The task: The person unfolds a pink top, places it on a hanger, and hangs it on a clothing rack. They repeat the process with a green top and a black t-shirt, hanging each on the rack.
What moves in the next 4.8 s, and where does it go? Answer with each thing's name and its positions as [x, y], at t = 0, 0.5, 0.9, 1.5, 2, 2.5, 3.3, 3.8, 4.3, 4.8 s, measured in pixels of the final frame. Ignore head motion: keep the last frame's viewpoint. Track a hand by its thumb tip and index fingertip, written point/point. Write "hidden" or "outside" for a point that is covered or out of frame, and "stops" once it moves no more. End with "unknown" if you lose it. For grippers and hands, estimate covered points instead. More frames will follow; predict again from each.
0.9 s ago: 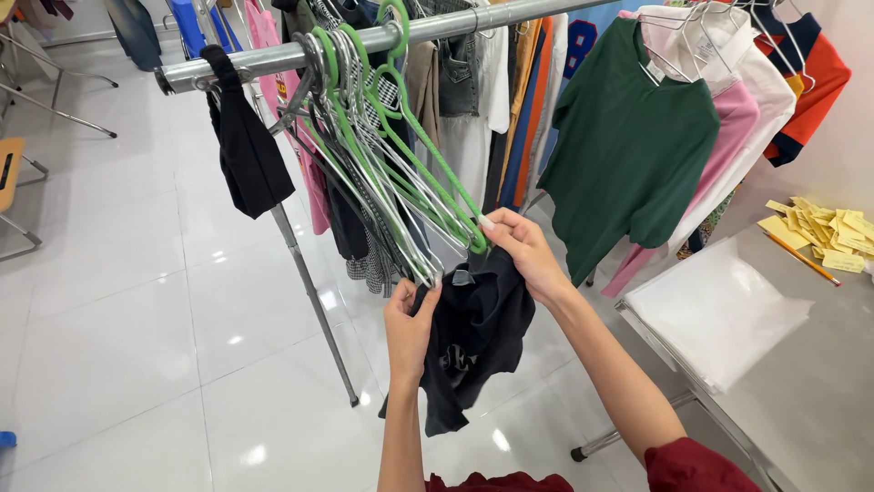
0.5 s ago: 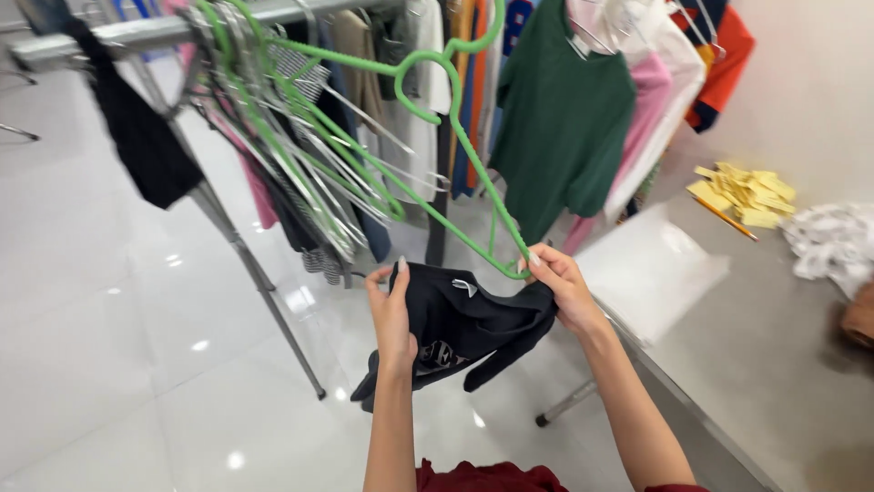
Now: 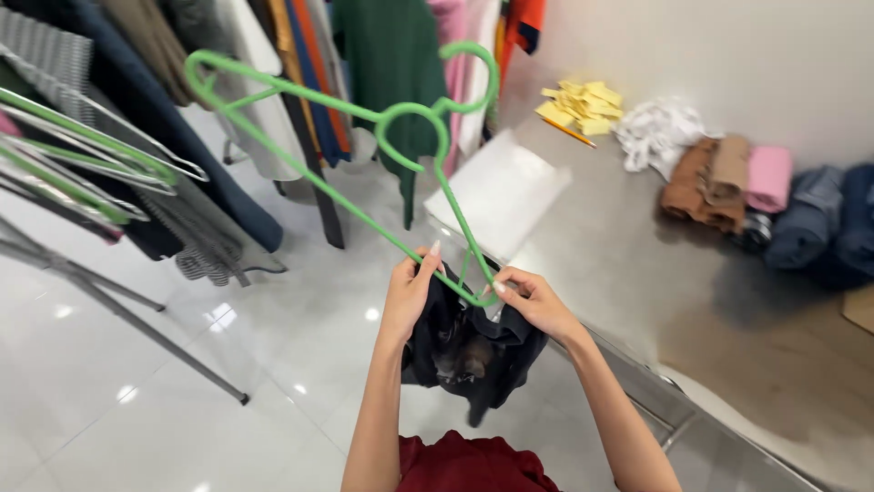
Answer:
black graphic t-shirt: [470, 350] [585, 407] [580, 410] [579, 417] [560, 403] [606, 431] [619, 444] [650, 454] [665, 469] [652, 469]
green plastic hanger: [371, 161] [638, 295] [789, 298] [636, 330] [606, 342] [644, 354] [669, 363] [684, 376] [709, 379] [705, 390]
left hand: [436, 248]/[442, 275] [559, 338]/[549, 344] [516, 309]/[500, 336] [523, 321]/[510, 348] [493, 309]/[493, 329] [523, 332]/[506, 337] [533, 345]/[528, 349] [594, 352]/[583, 348] [568, 343]/[562, 344] [641, 360]/[619, 351]
right hand: [493, 284]/[487, 287] [667, 298]/[636, 321] [758, 328]/[726, 334] [645, 354]/[638, 359] [647, 354]/[651, 368] [689, 356]/[690, 366] [711, 365]/[703, 378] [683, 362]/[691, 370] [714, 358]/[725, 381] [689, 366]/[692, 385]

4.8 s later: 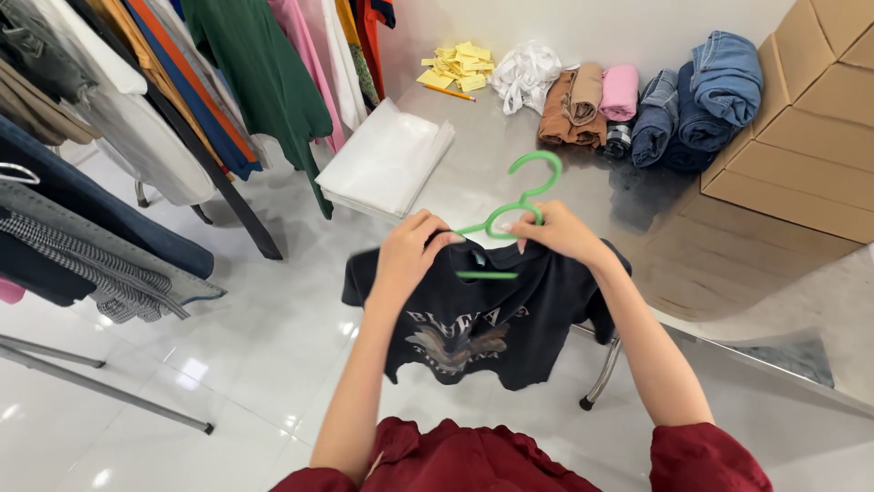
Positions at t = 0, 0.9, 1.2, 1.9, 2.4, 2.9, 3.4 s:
black graphic t-shirt: [475, 314] [361, 279] [289, 267] [206, 196] [177, 90] [158, 12] [179, 24]
green plastic hanger: [503, 239] [353, 214] [297, 192] [209, 114] [176, 6] outside outside
left hand: [459, 235]/[447, 235] [290, 230]/[286, 233] [239, 208]/[236, 212] [172, 144]/[166, 139] [120, 58]/[131, 62] outside/[130, 6] [138, 36]/[151, 44]
right hand: [509, 233]/[517, 250] [468, 198]/[466, 194] [403, 209]/[401, 194] [295, 152]/[306, 166] [241, 54]/[248, 71] outside/[218, 1] [229, 6]/outside

